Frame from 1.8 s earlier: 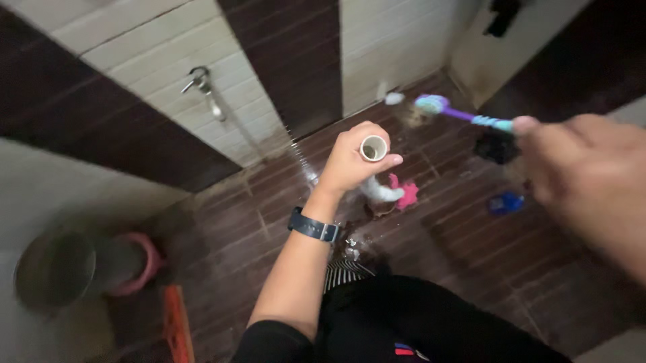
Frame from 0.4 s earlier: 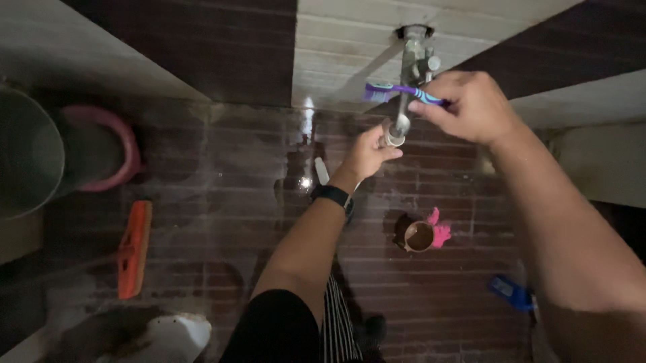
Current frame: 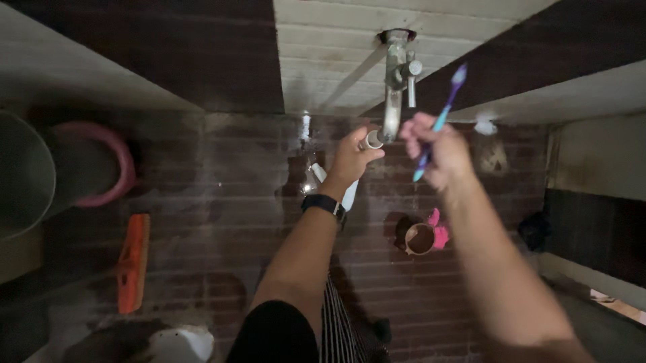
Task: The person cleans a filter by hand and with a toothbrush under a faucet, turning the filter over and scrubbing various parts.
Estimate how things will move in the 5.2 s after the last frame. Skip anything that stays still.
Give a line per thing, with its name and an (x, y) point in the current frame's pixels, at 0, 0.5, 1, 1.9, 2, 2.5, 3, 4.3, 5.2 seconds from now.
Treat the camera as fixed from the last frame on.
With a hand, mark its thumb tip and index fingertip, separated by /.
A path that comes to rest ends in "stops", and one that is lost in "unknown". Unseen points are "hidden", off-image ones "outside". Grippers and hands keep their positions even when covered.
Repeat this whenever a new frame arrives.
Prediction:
white corrugated drain hose: (372, 141) (366, 147) (371, 148) (374, 148) (375, 149) (380, 146) (377, 139) (513, 204) (556, 249)
purple and teal toothbrush: (440, 122) (395, 165) (396, 165) (415, 158) (416, 159) (419, 165) (452, 112) (629, 228) outside
metal faucet lever handle: (413, 85) (413, 85) (413, 85) (413, 85) (413, 85) (413, 85) (423, 84) (487, 120) (487, 120)
left hand: (382, 154)/(380, 134) (364, 156)/(371, 135) (377, 162)/(377, 141) (382, 163)/(381, 147) (381, 162)/(382, 148) (378, 159)/(383, 142) (393, 149)/(393, 128) (512, 221)/(537, 195) (557, 267)/(591, 249)
right hand: (421, 125)/(418, 116) (387, 138)/(383, 131) (390, 167)/(385, 161) (383, 141)/(388, 144) (380, 144)/(390, 145) (385, 145)/(394, 148) (422, 115)/(426, 100) (625, 236)/(630, 218) outside

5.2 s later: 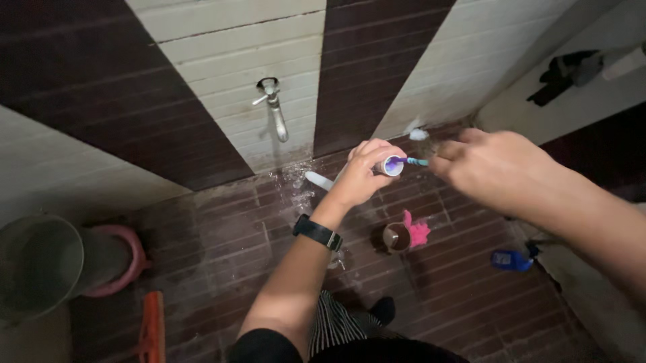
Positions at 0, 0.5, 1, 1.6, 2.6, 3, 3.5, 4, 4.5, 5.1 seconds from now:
white corrugated drain hose: (387, 166) (377, 156) (382, 160) (398, 162) (405, 172) (392, 175) (400, 175) (403, 178) (403, 181) (395, 176)
purple and teal toothbrush: (419, 162) (384, 159) (388, 159) (415, 173) (415, 168) (443, 180) (413, 181) (416, 179) (418, 177) (461, 174)
left hand: (397, 179)/(402, 156) (399, 167)/(392, 145) (392, 175)/(400, 152) (409, 178)/(414, 151) (396, 184)/(414, 161) (392, 174)/(404, 168) (397, 180)/(411, 153) (412, 184)/(417, 149) (404, 194)/(409, 154) (400, 186)/(406, 166)
right hand: (468, 167)/(437, 154) (400, 172)/(387, 163) (404, 171)/(399, 165) (415, 186)/(405, 173) (442, 169)/(421, 164) (488, 191)/(493, 189) (441, 212)/(429, 200) (422, 187)/(411, 181) (450, 175)/(431, 174) (539, 173)/(525, 179)

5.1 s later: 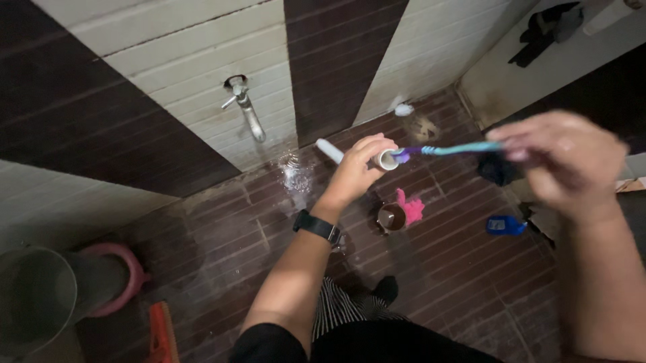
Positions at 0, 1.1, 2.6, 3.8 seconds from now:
white corrugated drain hose: (385, 159) (362, 129) (370, 151) (377, 147)
purple and teal toothbrush: (449, 150) hidden (414, 173) (401, 190)
left hand: (391, 169)/(394, 148) (361, 95)/(347, 91) (394, 115)/(388, 108) (402, 157)/(399, 141)
right hand: (528, 138)/(515, 146) (357, 142)/(364, 116) (356, 161)/(364, 135) (367, 159)/(370, 144)

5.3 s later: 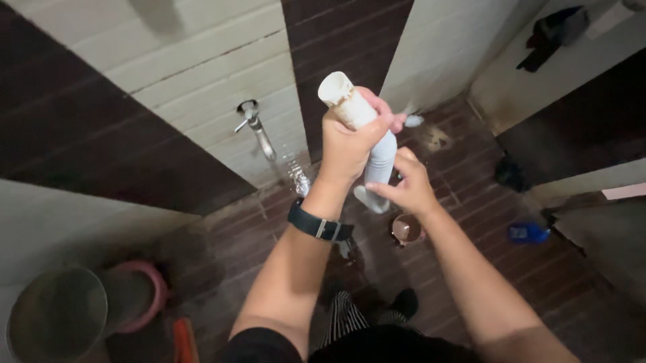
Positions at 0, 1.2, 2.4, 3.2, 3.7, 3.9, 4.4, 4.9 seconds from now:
white corrugated drain hose: (381, 156) (400, 146) (412, 153) (425, 175) (436, 167) stops
purple and teal toothbrush: hidden hidden hidden (500, 181) (525, 183) (529, 177) (532, 174) (482, 177)
left hand: (389, 116)/(381, 109) (414, 101)/(384, 67) (436, 177)/(425, 147) (436, 181)/(432, 165) (437, 177)/(442, 160) (441, 176)/(446, 159) (439, 176)/(447, 159) (446, 176)/(452, 162)
right hand: (369, 187)/(375, 159) (387, 178)/(398, 156) (451, 168)/(446, 137) outside/(624, 196) (633, 232)/(640, 202) outside outside (510, 186)/(506, 168)

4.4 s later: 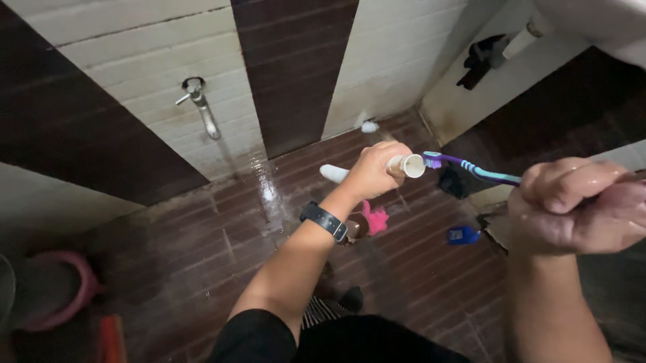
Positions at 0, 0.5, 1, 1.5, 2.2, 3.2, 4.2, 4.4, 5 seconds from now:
white corrugated drain hose: (403, 165) (401, 167) (384, 161) (367, 164) (353, 155) (351, 162) (357, 160) (357, 156) (352, 166)
purple and teal toothbrush: (479, 171) (437, 167) (413, 166) (391, 165) (356, 164) (354, 168) (355, 167) (365, 163) (369, 176)
left hand: (402, 175)/(410, 159) (409, 175)/(414, 160) (396, 173)/(394, 157) (373, 170)/(373, 157) (364, 162)/(358, 144) (361, 164)/(357, 150) (372, 165)/(356, 144) (365, 166)/(354, 136) (361, 161)/(354, 146)
right hand: (612, 189)/(603, 180) (461, 177)/(456, 158) (413, 185)/(401, 178) (415, 178)/(402, 171) (371, 172)/(362, 164) (368, 168)/(361, 162) (357, 173)/(362, 164) (376, 171)/(380, 164) (384, 187)/(387, 183)

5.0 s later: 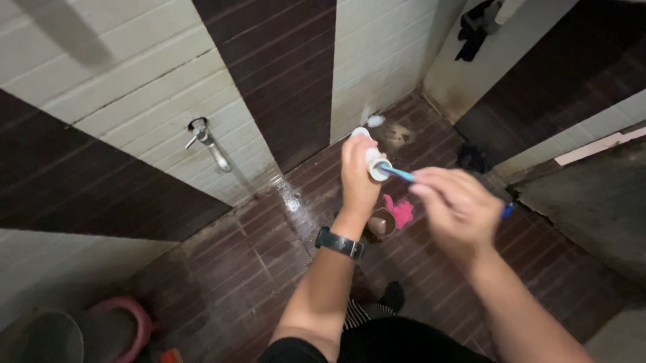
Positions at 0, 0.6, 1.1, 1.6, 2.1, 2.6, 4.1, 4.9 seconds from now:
white corrugated drain hose: (376, 163) (379, 160) (375, 162) (376, 156) (368, 166) (358, 160) (311, 155) (269, 173)
purple and teal toothbrush: (399, 173) (392, 167) (396, 169) (412, 168) (385, 168) (367, 150) (397, 117) (301, 125)
left hand: (383, 156)/(373, 143) (395, 150)/(373, 145) (390, 150)/(367, 146) (385, 156)/(373, 137) (388, 181)/(371, 157) (370, 179)/(361, 159) (329, 163)/(317, 155) (283, 178)/(272, 168)
right hand: (417, 181)/(419, 177) (406, 174)/(407, 168) (406, 178)/(403, 172) (435, 173)/(436, 171) (405, 169)/(410, 157) (382, 140)/(378, 132) (448, 115)/(442, 116) (299, 159)/(302, 156)

